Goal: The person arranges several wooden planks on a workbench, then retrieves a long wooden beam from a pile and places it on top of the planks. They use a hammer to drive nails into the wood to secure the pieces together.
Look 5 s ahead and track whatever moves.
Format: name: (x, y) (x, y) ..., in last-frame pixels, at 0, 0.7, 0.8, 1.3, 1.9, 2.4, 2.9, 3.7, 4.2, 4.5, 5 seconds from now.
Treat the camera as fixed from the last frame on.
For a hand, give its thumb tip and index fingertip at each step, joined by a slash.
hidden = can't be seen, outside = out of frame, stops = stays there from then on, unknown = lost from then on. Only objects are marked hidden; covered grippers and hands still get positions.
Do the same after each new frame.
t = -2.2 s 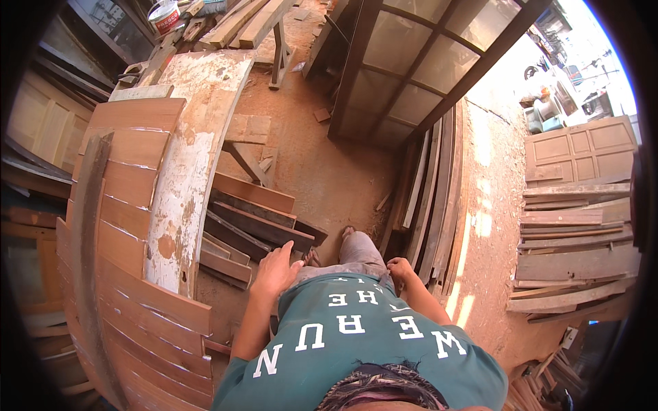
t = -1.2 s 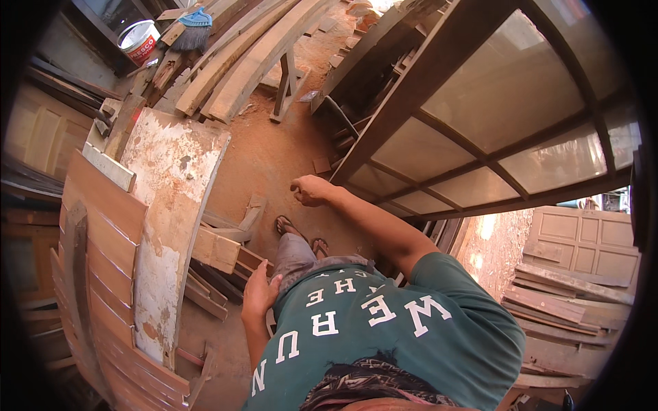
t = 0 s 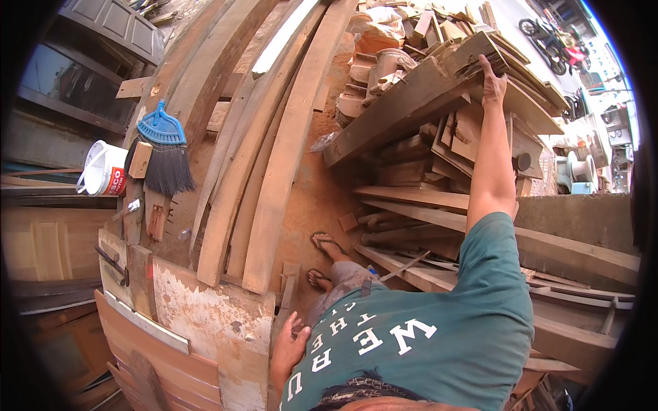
long smooth gray-brown wooden beam: hidden (454, 90) (454, 90) (412, 114) (389, 111) (386, 126) (378, 173) (371, 206) (362, 193) (343, 208) (312, 233)
thick wooden post with broken notched end: (411, 103) (378, 71) (366, 64) (340, 74) (332, 82) (363, 84) (358, 117) (411, 128) (437, 134) (422, 133) (414, 152)
left hand: (307, 329)/(294, 313) (388, 98)/(351, 46) (403, 77)/(364, 21) (386, 66)/(362, 22) (376, 70)/(360, 26) (398, 49)/(377, 15) (413, 59)/(379, 18) (491, 87)/(483, 56) (531, 153)/(529, 119) (517, 144)/(512, 107) (344, 237)/(335, 219)
right hand: (484, 59)/(500, 67) (380, 64)/(433, 55) (370, 70)/(413, 52) (448, 91)/(466, 98) (407, 107)/(432, 85) (400, 128)/(429, 120) (387, 193)/(416, 183) (368, 242)/(391, 221) (353, 237)/(361, 218) (362, 240)/(370, 217) (335, 251)/(343, 227)

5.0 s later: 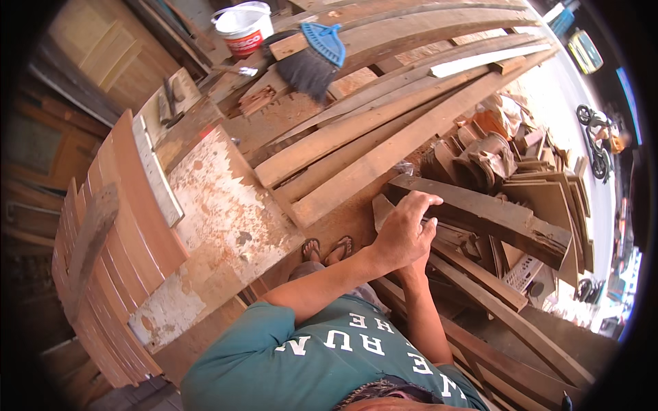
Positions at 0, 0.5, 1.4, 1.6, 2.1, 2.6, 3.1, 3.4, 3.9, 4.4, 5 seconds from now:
long smooth gray-brown wooden beam: (382, 211) (358, 238) (296, 311) (288, 329) (299, 327) (262, 358) (207, 391) (187, 397) (172, 397) (124, 361) (100, 330)
left hand: (434, 220)/(438, 201) (323, 310)/(319, 298) (313, 357)/(310, 353) (312, 354)/(313, 349) (298, 328)/(298, 315) (261, 376)/(250, 365) outside/(191, 404) outside/(169, 407) outside/(142, 402) (101, 372)/(100, 360) (83, 338)/(84, 330)
right hand: (387, 239)/(406, 225) (360, 264)/(363, 238) (306, 345)/(285, 316) (300, 363)/(275, 341) (285, 402)/(254, 388) (272, 409)/(238, 385) outside/(204, 388) outside/(202, 401) outside/(226, 409) outside/(173, 389) (124, 377)/(120, 352)

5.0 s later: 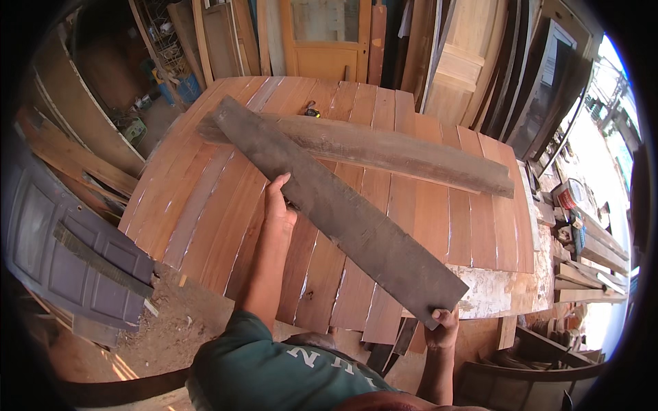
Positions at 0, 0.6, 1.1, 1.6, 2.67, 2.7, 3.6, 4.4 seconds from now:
long smooth gray-brown wooden beam: (339, 211) (365, 184) (383, 135) (357, 127) (336, 120) (336, 120) (332, 124) (318, 127)
left hand: (288, 173)/(293, 170) (338, 189)/(377, 157) (366, 145)/(390, 117) (322, 125)/(317, 93) (178, 125)/(181, 126) (185, 119)/(186, 122) (225, 110)/(215, 114) (218, 327)/(214, 330)
right hand: (437, 313)/(442, 280) (471, 230)/(457, 224) (484, 239)/(489, 230) (455, 287)/(461, 275) (474, 185)/(490, 186) (477, 177)/(493, 181) (468, 150)/(483, 154) (382, 187)/(390, 175)

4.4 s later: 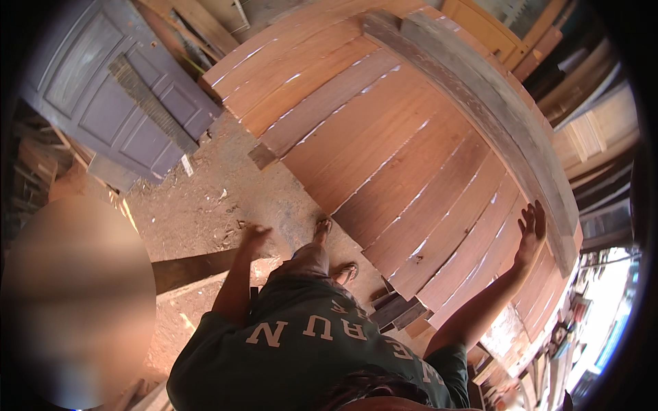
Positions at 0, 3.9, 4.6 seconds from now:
left hand: (270, 227)/(261, 227) outside outside/(404, 7)

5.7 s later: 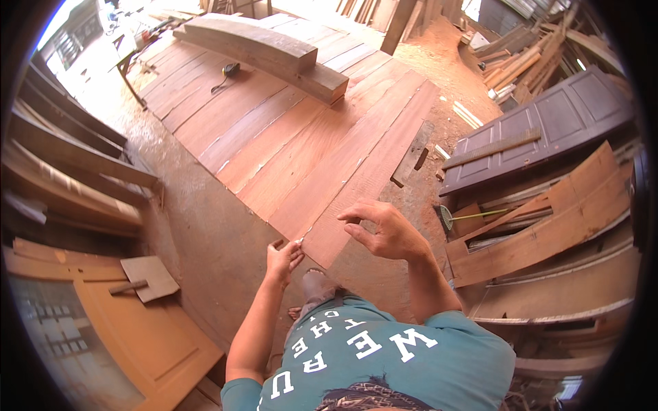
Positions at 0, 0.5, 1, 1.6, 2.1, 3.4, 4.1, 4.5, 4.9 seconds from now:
left hand: (298, 242)/(283, 241) (277, 243)/(267, 233) (183, 316)/(184, 322) (140, 238)/(150, 248) (131, 170)/(131, 176) (144, 58)/(144, 54) (139, 44)/(141, 45) (140, 42)/(143, 40) (140, 43)/(145, 40)
right hand: (349, 230)/(344, 219) (282, 217)/(278, 207) (186, 188)/(185, 188) (125, 145)/(132, 144) (133, 107)/(134, 108) (128, 64)/(130, 65) (137, 55)/(140, 56) (147, 57)/(151, 55) (145, 53)/(148, 57)

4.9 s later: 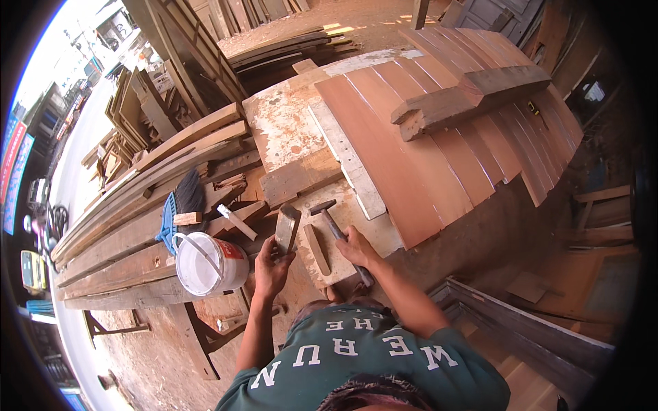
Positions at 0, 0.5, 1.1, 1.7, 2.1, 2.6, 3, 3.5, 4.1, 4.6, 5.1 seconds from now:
dark-handled hammer: (341, 236) (422, 278) (421, 273) (421, 317) (395, 310) (396, 322) (396, 323) (388, 320) (387, 320) (381, 301) (378, 299)
tapered wooden wedge: (286, 230) (387, 268) (398, 246) (397, 251) (396, 252) (398, 255) (396, 261) (399, 256) stops
left hand: (294, 254)/(284, 237) (369, 255)/(387, 251) (401, 242)/(399, 245) (405, 236)/(406, 238) (404, 237)/(407, 236) (405, 241)/(408, 240) (404, 247)/(408, 247) (404, 235)/(408, 233) stops
right hand: (338, 243)/(347, 238) (399, 278)/(412, 280) (408, 264)/(416, 268) (417, 315)/(415, 319) (395, 305)/(391, 309) (394, 321)/(389, 324) (396, 323)/(390, 326) (391, 317)/(382, 319) (389, 313)/(381, 315) (380, 300)/(372, 305) (385, 309)/(377, 310)

